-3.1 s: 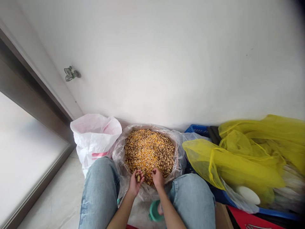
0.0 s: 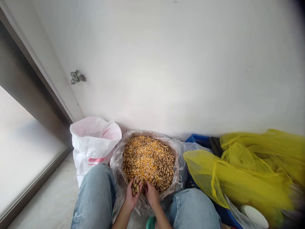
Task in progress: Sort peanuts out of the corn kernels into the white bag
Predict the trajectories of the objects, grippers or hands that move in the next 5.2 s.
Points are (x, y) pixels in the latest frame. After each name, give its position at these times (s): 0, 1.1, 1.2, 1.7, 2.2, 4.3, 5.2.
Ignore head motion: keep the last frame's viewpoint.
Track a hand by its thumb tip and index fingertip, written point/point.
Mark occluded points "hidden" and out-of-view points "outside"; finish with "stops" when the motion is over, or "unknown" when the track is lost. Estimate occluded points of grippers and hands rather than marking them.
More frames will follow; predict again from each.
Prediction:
handful of peanuts: (136, 187) (111, 136) (103, 129) hidden hidden hidden hidden
left hand: (134, 180)/(135, 178) (108, 138)/(110, 134) (101, 133)/(106, 130) (139, 173)/(140, 173) (135, 180)/(136, 178) (129, 156)/(125, 156) (132, 156)/(130, 157)
right hand: (147, 189)/(144, 184) (149, 180)/(149, 181) (149, 180)/(148, 181) (145, 192)/(142, 188) (144, 186)/(142, 186) (236, 198)/(228, 194) unknown

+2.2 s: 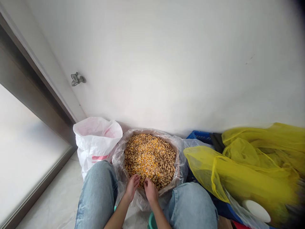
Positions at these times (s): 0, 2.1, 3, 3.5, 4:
left hand: (136, 176)/(137, 175) (130, 153)/(127, 154) (133, 153)/(131, 154) stops
right hand: (145, 182)/(144, 182) (238, 193)/(229, 190) unknown

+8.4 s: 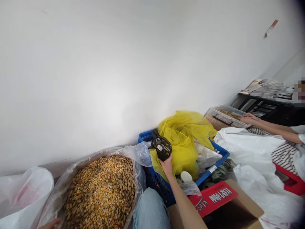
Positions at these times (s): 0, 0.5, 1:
small black fan: (162, 148) (165, 152) (167, 152)
right hand: (159, 158)/(169, 152) (165, 159)/(170, 154) (171, 159)/(174, 153)

